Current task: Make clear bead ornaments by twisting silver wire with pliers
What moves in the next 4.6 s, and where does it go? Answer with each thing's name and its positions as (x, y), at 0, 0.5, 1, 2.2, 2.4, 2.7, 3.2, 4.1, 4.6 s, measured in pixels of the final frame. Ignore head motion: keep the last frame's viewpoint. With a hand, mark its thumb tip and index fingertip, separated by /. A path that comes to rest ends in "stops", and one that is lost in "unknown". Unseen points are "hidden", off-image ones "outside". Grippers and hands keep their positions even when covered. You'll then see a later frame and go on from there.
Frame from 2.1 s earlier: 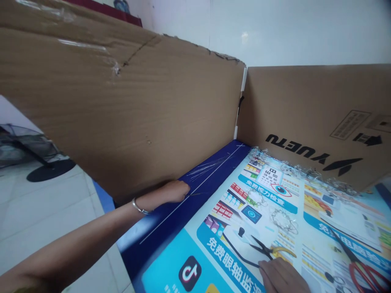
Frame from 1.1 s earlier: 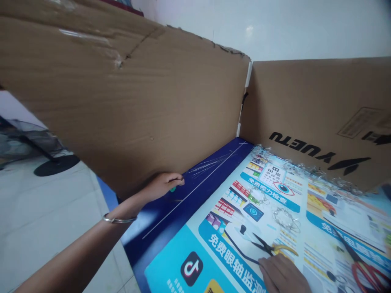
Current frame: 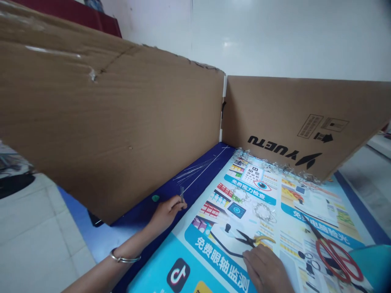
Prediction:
bunch of short silver wires: (182, 198) (253, 245) (258, 274) (250, 289) (249, 289) (251, 281) (251, 276) (243, 271) (242, 271)
left hand: (182, 203)/(185, 206) (241, 255)/(245, 265) (251, 275)/(254, 286) (243, 287)/outside (245, 287)/outside (245, 281)/(248, 285) (242, 269)/(240, 273) (236, 255)/(238, 261) (232, 268)/(232, 264)
right hand: (250, 261)/(243, 255) (265, 258)/(259, 245) (267, 270)/(262, 274) outside outside/(250, 287) outside (264, 288)/(261, 291) (267, 288)/(261, 291) (263, 287)/(258, 289)

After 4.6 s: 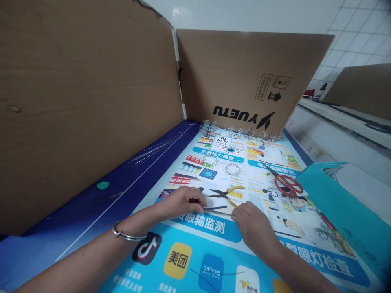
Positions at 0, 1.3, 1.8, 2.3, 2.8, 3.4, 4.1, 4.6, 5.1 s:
yellow-handled pliers: (227, 195) (227, 195) (226, 194) (230, 192) (238, 194) (235, 192) stops
bunch of short silver wires: (217, 212) (220, 206) (227, 207) (225, 207) (226, 207) (219, 206) stops
left hand: (206, 211)/(206, 209) (214, 202)/(217, 205) (214, 201)/(218, 205) (213, 201)/(215, 206) (212, 201)/(217, 205) (194, 218)/(198, 191) (200, 229)/(202, 196) (204, 224)/(204, 193) (193, 218)/(199, 191)
right hand: (237, 217)/(232, 221) (231, 206)/(230, 213) (238, 192)/(234, 186) (235, 194)/(233, 185) (246, 194)/(244, 187) (245, 218)/(244, 205) (237, 224)/(240, 200) (235, 222)/(237, 199) (249, 200)/(246, 192)

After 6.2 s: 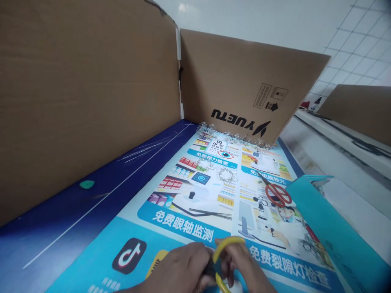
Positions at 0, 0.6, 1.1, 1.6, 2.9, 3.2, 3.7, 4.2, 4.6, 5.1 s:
yellow-handled pliers: (219, 265) (250, 209) (225, 198) (221, 197) (220, 197) (219, 195) (219, 195) (219, 194) (220, 193) (239, 197)
left hand: (216, 288)/(210, 271) (210, 250)/(215, 227) (206, 234)/(215, 217) (206, 233)/(212, 215) (205, 230)/(212, 214) (205, 230)/(213, 214) (205, 233)/(214, 216) (205, 231)/(212, 217) (205, 232)/(212, 217) (204, 228)/(212, 216)
right hand: (225, 267)/(214, 246) (247, 195)/(237, 193) (213, 183)/(215, 189) (210, 184)/(213, 189) (208, 185)/(211, 188) (207, 185)/(210, 188) (208, 183)/(210, 187) (208, 182)/(211, 186) (208, 180)/(211, 185) (228, 182)/(229, 189)

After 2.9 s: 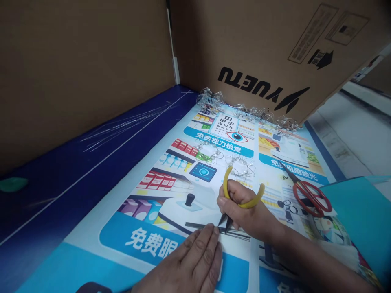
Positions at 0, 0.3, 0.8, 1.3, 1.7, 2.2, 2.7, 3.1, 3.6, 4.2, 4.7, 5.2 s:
yellow-handled pliers: (233, 207) (232, 204) (232, 202) (232, 201) (233, 199) (264, 209) (271, 215) (269, 215) (268, 214) (269, 213) (271, 207) (203, 196)
bunch of short silver wires: (218, 229) (218, 229) (218, 229) (218, 228) (218, 229) (218, 231) (217, 230) (216, 229) (215, 230) (216, 231) (218, 231) (205, 228)
left hand: (214, 286)/(225, 250) (214, 286)/(226, 251) outside/(228, 255) outside/(225, 255) (213, 290)/(224, 254) (212, 286)/(226, 255) (215, 281)/(228, 257) (215, 281)/(229, 256) (211, 289)/(230, 259) outside/(229, 257) outside/(227, 258) (213, 278)/(221, 250)
right hand: (218, 199)/(224, 204) (217, 198)/(222, 202) (217, 195)/(221, 199) (218, 192)/(222, 197) (218, 189)/(222, 195) (255, 195)/(254, 205) (262, 203)/(263, 212) (261, 203)/(261, 210) (260, 202)/(260, 208) (262, 199)/(263, 206) (263, 192)/(262, 201) (180, 186)/(187, 194)

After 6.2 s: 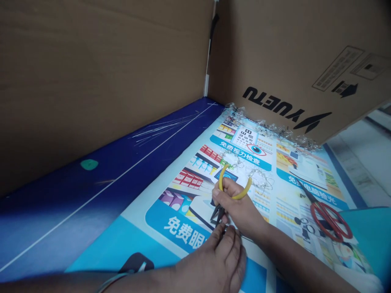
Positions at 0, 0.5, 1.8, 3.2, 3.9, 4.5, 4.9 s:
yellow-handled pliers: (225, 200) (226, 200) (226, 197) (303, 230) (299, 230) stops
bunch of short silver wires: (228, 227) (229, 228) (228, 229) (245, 237) (243, 233) (244, 232) (248, 233)
left hand: (241, 273)/(247, 250) (242, 275)/(247, 251) (242, 277)/(249, 252) outside/(258, 263) (243, 280)/(254, 253) (244, 276)/(253, 253) (244, 279)/(254, 250)
right hand: (214, 188)/(217, 195) (213, 189)/(217, 195) (217, 184)/(221, 191) (292, 233)/(296, 219) (298, 237)/(296, 214) (270, 250)/(258, 239) (273, 246)/(264, 250)

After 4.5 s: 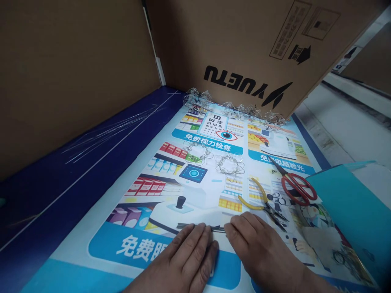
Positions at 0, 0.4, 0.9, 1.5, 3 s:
bunch of short silver wires: (210, 228) (212, 229) (208, 228) (205, 231) (209, 254)
left hand: (207, 277)/(219, 248) (207, 281)/(219, 245) (204, 273)/(214, 244) (189, 236)/(199, 229) (185, 265)/(197, 251)
right hand: (236, 239)/(224, 231) (237, 235)/(229, 242) (227, 231)/(222, 238) (229, 232)/(224, 239) (230, 266)/(227, 259)

